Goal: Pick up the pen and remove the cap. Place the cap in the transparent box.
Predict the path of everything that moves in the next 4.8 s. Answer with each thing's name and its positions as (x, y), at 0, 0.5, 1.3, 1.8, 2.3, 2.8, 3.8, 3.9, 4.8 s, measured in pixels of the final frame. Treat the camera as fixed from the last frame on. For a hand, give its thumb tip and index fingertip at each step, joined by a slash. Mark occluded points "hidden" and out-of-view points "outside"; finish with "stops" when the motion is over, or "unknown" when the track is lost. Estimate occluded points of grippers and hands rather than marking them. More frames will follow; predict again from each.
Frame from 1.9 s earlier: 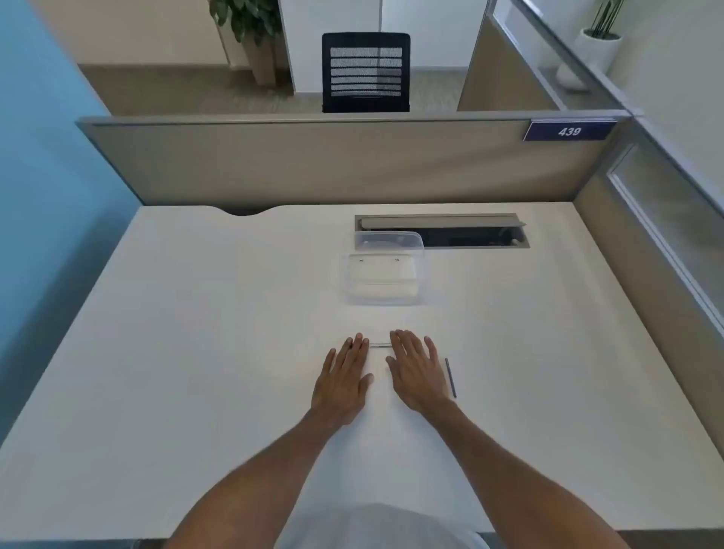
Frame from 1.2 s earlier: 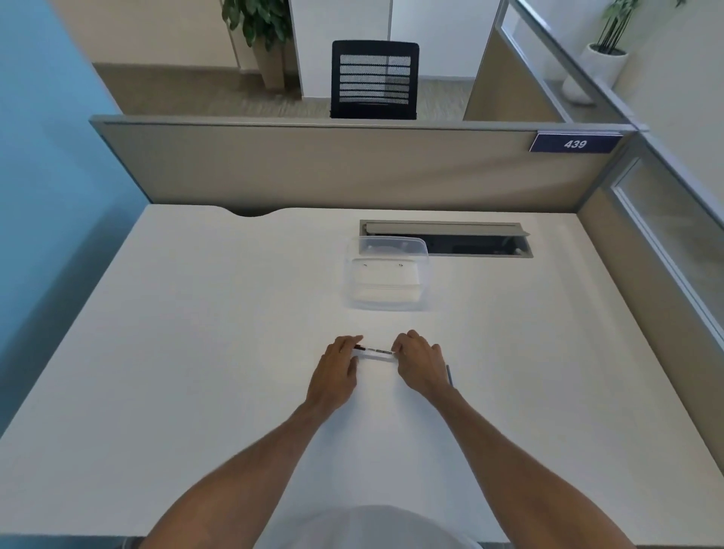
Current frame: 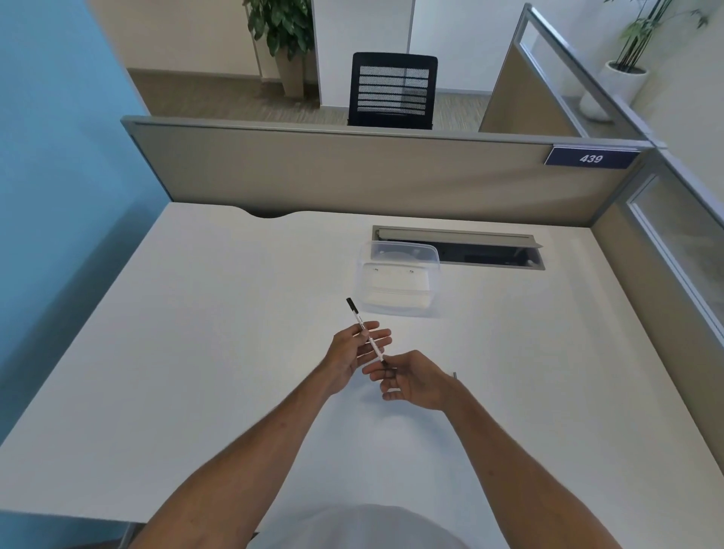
white pen with black tip: (368, 333) (364, 331) (356, 334) (346, 325) (339, 337) (343, 343) (341, 338) (346, 334) (349, 310)
small black pen cap: hidden hidden hidden hidden (375, 357) (427, 341) hidden hidden (432, 340)
left hand: (366, 334)/(377, 332) (365, 333)/(376, 334) (360, 337)/(371, 336) (351, 326)/(357, 326) (349, 340)/(351, 336) (345, 346)/(348, 345) (345, 340)/(349, 338) (348, 337)/(353, 335) (353, 315)/(356, 315)
right hand: (384, 363)/(367, 376) (377, 358)/(369, 373) (377, 355)/(365, 377) (375, 358)/(370, 375) (387, 363)/(383, 363) (434, 348)/(435, 348) (439, 339)/(437, 339) (437, 342)/(434, 341) (417, 350)/(408, 349)

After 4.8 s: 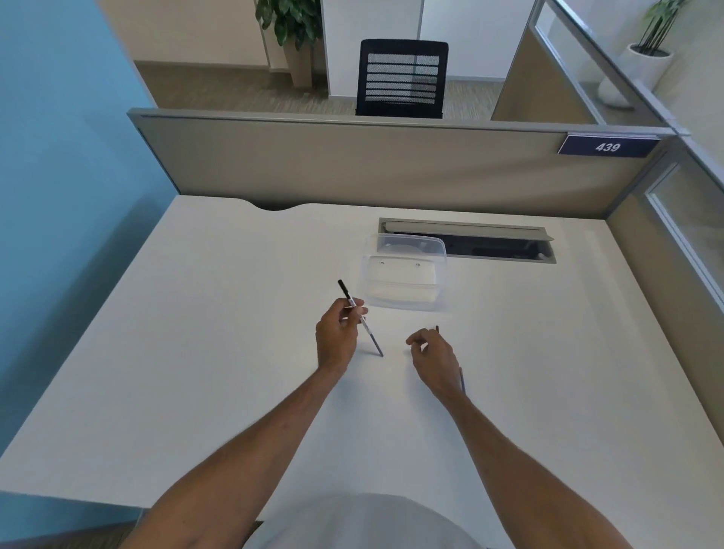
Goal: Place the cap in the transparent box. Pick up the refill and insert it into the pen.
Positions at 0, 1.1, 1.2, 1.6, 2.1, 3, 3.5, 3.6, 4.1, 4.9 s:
white pen with black tip: (353, 304) (321, 331) (321, 332) (329, 326) (334, 326) (348, 325) (376, 339) (381, 342) (397, 351) (396, 356)
thin blue pen refill: (374, 342) (366, 340) (366, 341) (381, 289) (387, 262) (368, 269) stops
left hand: (357, 309)/(360, 309) (322, 330)/(330, 332) (323, 330)/(329, 330) (327, 325)/(333, 322) (334, 324)/(341, 324) (348, 329)/(352, 324) (377, 345)/(377, 336) (381, 349)/(381, 340) (398, 355)/(399, 350) (399, 362)/(400, 356)
right hand: (422, 345)/(413, 344) (376, 341)/(378, 340) (379, 341)/(378, 342) (387, 286)/(383, 288) (394, 256)/(394, 259) (418, 278)/(413, 282) (473, 345)/(469, 353) (482, 362)/(477, 366) (465, 384)/(478, 384) (479, 394)/(477, 394)

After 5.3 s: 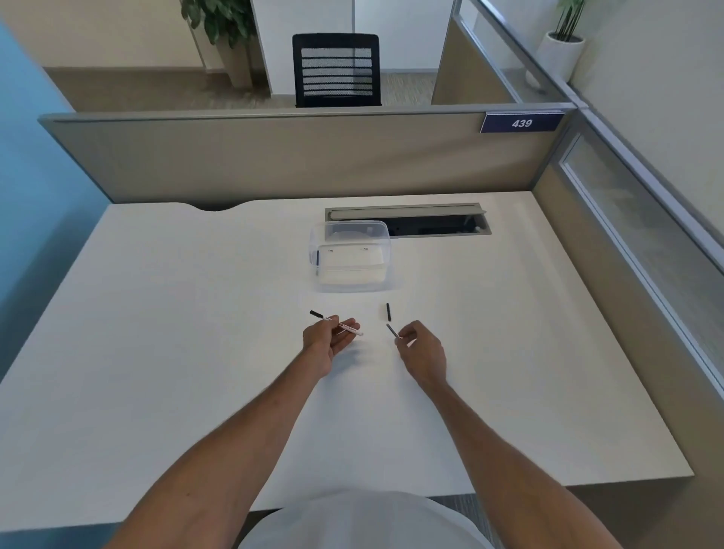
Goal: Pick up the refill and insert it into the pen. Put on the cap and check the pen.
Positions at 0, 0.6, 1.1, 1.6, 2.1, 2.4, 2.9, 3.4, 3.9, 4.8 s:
white pen with black tip: (337, 324) (315, 307) (315, 307) (313, 307) (313, 303) (312, 304) (309, 300) (313, 305) (320, 307) (313, 307)
small black pen cap: (388, 311) (388, 311) (388, 311) (388, 311) (388, 311) (388, 311) (388, 311) (388, 311) (388, 309) (365, 307)
thin blue pen refill: (395, 333) (354, 317) (344, 312) (342, 314) (334, 306) hidden hidden hidden hidden hidden
left hand: (339, 324)/(343, 320) (320, 310)/(319, 306) (316, 308)/(313, 305) (314, 310)/(315, 306) (315, 305)/(315, 304) (316, 302)/(320, 298) (315, 300)/(319, 295) (319, 307)/(318, 303) (325, 309)/(328, 304) (318, 308)/(321, 303)
right hand: (405, 340)/(405, 337) (364, 325)/(363, 321) (351, 319)/(350, 316) (346, 318)/(346, 316) (334, 309)/(334, 306) (326, 306)/(325, 289) (354, 311)/(342, 300) (405, 325)/(399, 315) (390, 312)/(398, 312) (373, 313)/(374, 308)

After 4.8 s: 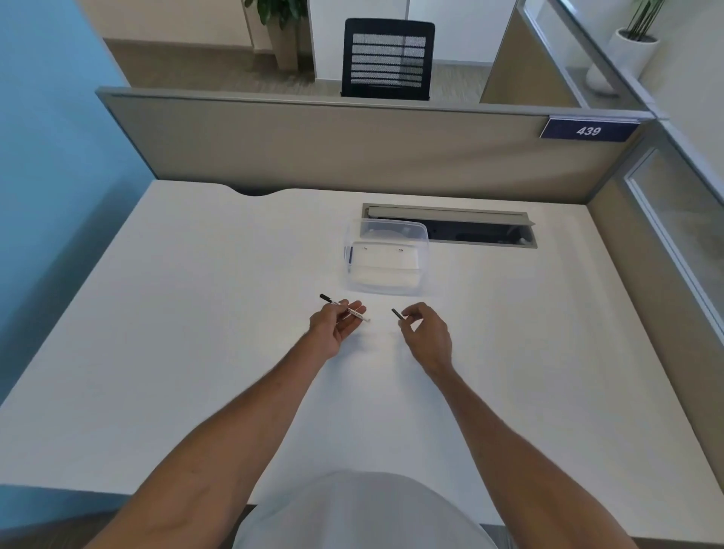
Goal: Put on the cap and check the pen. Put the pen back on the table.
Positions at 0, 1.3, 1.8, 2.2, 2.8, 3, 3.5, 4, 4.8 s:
white pen with black tip: (344, 308) (337, 307) (341, 304) (341, 305) (348, 310) (355, 310) (394, 311) (423, 314) (427, 321)
small black pen cap: (398, 315) (369, 319) (372, 315) (372, 315) (398, 307) (407, 305) (428, 298) (456, 301) (466, 302)
left hand: (349, 310)/(352, 304) (337, 311)/(339, 306) (341, 309)/(343, 304) (342, 309)/(343, 304) (352, 313)/(354, 309) (356, 311)/(357, 309) (365, 320)/(368, 323) (391, 325)/(394, 328) (356, 301)/(378, 318)
right hand: (406, 321)/(406, 316) (379, 326)/(379, 321) (382, 322)/(381, 318) (382, 321)/(381, 318) (377, 323)/(381, 316) (382, 318)/(384, 318) (415, 302)/(414, 305) (464, 293)/(434, 313) (457, 296)/(447, 323)

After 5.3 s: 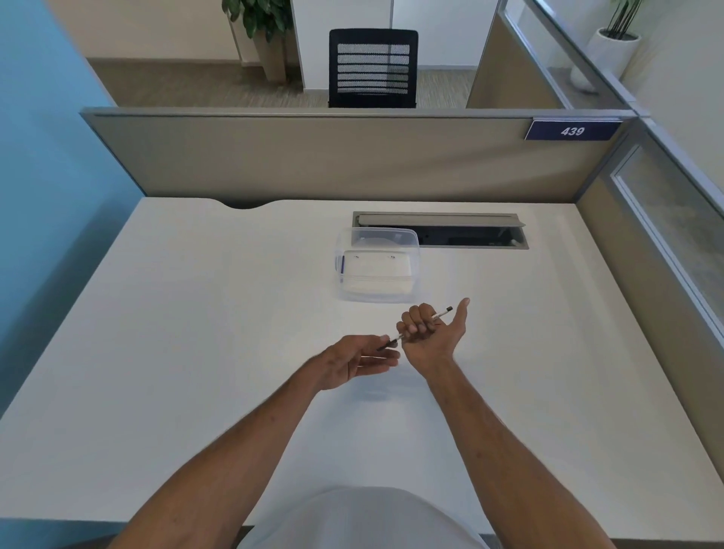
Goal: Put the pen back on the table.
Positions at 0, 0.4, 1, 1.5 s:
white pen with black tip: (415, 328) (390, 323) (378, 331) (377, 338)
left hand: (387, 340)/(392, 349) (366, 335)/(369, 337) (348, 338)/(352, 334) (345, 335)/(348, 332)
right hand: (461, 295)/(435, 330) (426, 307)/(418, 304) (410, 334)/(407, 332) (408, 339)/(401, 333)

